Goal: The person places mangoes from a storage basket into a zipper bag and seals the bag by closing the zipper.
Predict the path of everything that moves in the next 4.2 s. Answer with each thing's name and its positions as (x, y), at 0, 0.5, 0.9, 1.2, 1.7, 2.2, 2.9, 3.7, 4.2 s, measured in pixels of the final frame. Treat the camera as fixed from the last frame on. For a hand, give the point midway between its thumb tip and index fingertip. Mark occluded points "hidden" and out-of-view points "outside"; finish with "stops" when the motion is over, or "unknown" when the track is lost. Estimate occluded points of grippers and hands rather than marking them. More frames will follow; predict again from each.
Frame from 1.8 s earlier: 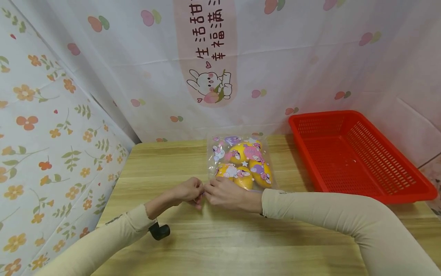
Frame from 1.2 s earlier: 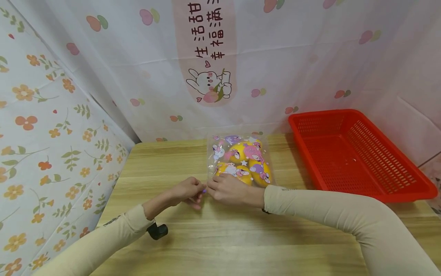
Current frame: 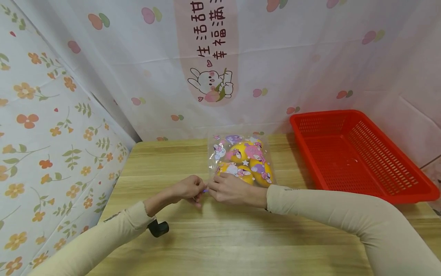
right hand: (217, 190) (220, 191) (221, 192) (224, 193) (228, 193) stops

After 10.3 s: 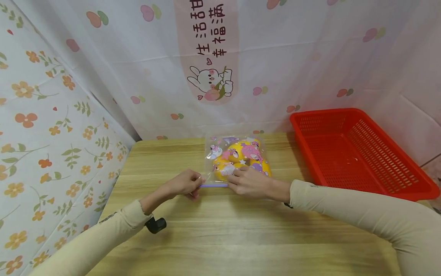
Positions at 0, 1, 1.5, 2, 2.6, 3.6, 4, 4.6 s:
right hand: (236, 184) (241, 185) (244, 185) (245, 187) (246, 188) (249, 188) (251, 189) (255, 189)

